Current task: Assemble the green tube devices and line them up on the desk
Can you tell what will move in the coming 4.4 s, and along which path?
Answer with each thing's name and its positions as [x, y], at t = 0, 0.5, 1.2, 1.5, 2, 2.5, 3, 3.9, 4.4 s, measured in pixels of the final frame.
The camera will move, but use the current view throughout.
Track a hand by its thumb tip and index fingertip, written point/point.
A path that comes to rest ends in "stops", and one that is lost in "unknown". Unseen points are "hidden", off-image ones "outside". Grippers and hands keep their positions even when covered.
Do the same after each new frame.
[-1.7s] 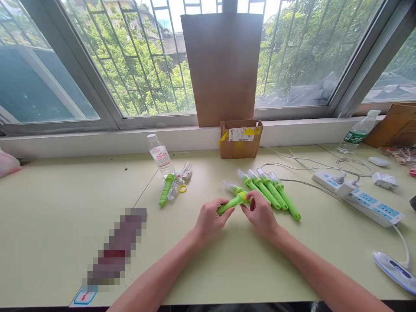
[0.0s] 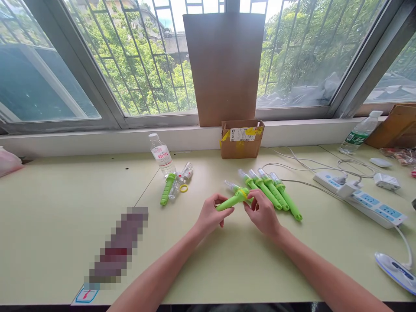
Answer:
left hand: [235, 209]/[229, 205] [235, 206]/[231, 209] [236, 210]/[231, 209] [236, 206]/[232, 210] [232, 203]/[232, 209] [230, 200]/[231, 211] [236, 209]/[228, 206] [237, 210]/[228, 210] [231, 202]/[227, 216]

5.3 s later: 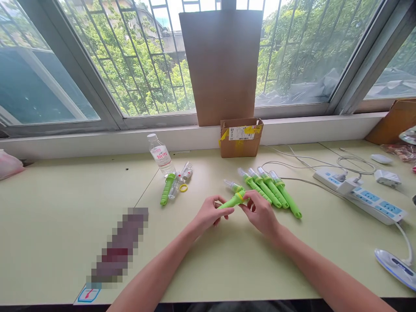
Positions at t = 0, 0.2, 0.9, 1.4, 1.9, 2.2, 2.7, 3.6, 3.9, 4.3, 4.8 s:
green tube handle with yellow ring: [232, 202] [234, 201] [233, 202] [232, 201] [241, 197] [239, 199] [237, 200] [235, 203] stops
small clear light module: [188, 175] [188, 175] [188, 175] [188, 175] [188, 175] [188, 175] [187, 176] hidden hidden [211, 187] [216, 187]
left hand: [235, 210]/[228, 209] [234, 205]/[231, 211] [233, 203]/[229, 213] [234, 206]/[231, 211] [235, 215]/[242, 203] [208, 188]/[205, 181] [204, 186]/[196, 175] [208, 180]/[209, 177] [207, 190]/[208, 189] [211, 178]/[207, 177] [222, 188]/[218, 177]
right hand: [242, 203]/[244, 203] [241, 203]/[244, 201] [241, 205]/[242, 203] [243, 205]/[240, 208] [239, 207]/[239, 186] [240, 207]/[237, 189] [239, 209]/[234, 192] [239, 212]/[231, 194] stops

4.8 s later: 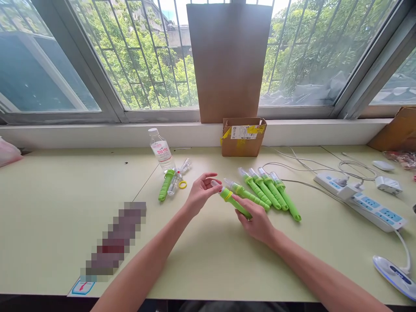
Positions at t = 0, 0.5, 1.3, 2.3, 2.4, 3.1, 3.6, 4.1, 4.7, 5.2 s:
green tube handle with yellow ring: [235, 203] [235, 201] [237, 206] [237, 205] [239, 205] [238, 203] [232, 211] [223, 207] [221, 199] [223, 202]
small clear light module: [216, 185] [217, 185] [218, 192] [221, 193] hidden hidden hidden hidden hidden hidden
clear plastic cap: [173, 188] [173, 188] hidden [214, 190] [217, 190] [218, 182] [218, 181] [237, 205] [242, 201] [240, 205]
left hand: [222, 186]/[218, 176] [224, 189]/[222, 176] [186, 184]/[179, 181] [224, 191]/[221, 189] [227, 193]/[223, 187] [223, 189]/[222, 179] [231, 191]/[230, 190] [223, 211]/[232, 200] [218, 201]/[221, 203] [220, 204]/[219, 205]
right hand: [240, 212]/[232, 195] [239, 209]/[235, 201] [236, 211]/[238, 211] [237, 210]/[236, 205] [238, 209]/[239, 203] [236, 208]/[240, 206] [231, 215]/[232, 211] [240, 209]/[235, 200] [242, 202]/[242, 200] [235, 210]/[232, 200]

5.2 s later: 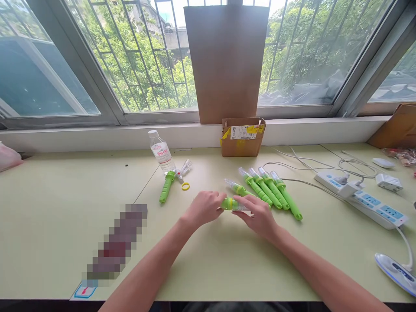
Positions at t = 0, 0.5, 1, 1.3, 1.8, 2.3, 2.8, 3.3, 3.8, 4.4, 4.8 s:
green tube handle with yellow ring: [224, 203] [226, 198] [223, 204] [224, 205] [229, 207] [230, 214] [231, 219] [232, 222] [237, 224] [240, 220] [236, 212]
left hand: [221, 205]/[220, 206] [222, 199]/[228, 202] [209, 202]/[212, 205] [211, 201]/[215, 205] [218, 209]/[221, 212] [228, 224]/[223, 227] [238, 232]/[228, 234] [245, 237]/[234, 240] [248, 240]/[237, 238] [236, 232]/[234, 231] [227, 216]/[229, 218]
right hand: [236, 210]/[233, 200] [239, 207]/[237, 199] [237, 213]/[235, 204] [238, 213]/[237, 208] [249, 208]/[246, 214] [249, 200]/[246, 205] [251, 198]/[249, 203] [253, 194]/[251, 201] [254, 200]/[250, 203] [257, 199]/[255, 207] [259, 200]/[251, 204]

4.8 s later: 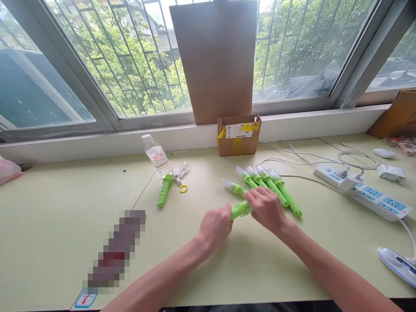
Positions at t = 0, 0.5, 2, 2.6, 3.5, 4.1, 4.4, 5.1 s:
green tube handle with yellow ring: [235, 212] [209, 190] [240, 194] [235, 197] [239, 192] stops
clear plastic cap: hidden [211, 177] [228, 181] [222, 186] [224, 181] stops
green tube device with clear cap: [240, 191] [243, 192] [248, 189] [253, 193] stops
yellow rubber ring: [183, 189] [183, 189] [183, 189] [182, 188] [204, 191] [222, 194] [225, 196] [231, 201]
left hand: [227, 217]/[229, 219] [213, 197]/[205, 187] [211, 191]/[203, 187] [211, 190]/[203, 186] [202, 191]/[204, 188] [222, 196]/[225, 188] [225, 200]/[231, 188] [225, 204]/[230, 187]
right hand: [257, 199]/[250, 203] [248, 197]/[241, 184] [241, 206]/[237, 196] [236, 215]/[229, 213] [238, 212]/[233, 207] [239, 212]/[230, 205] stops

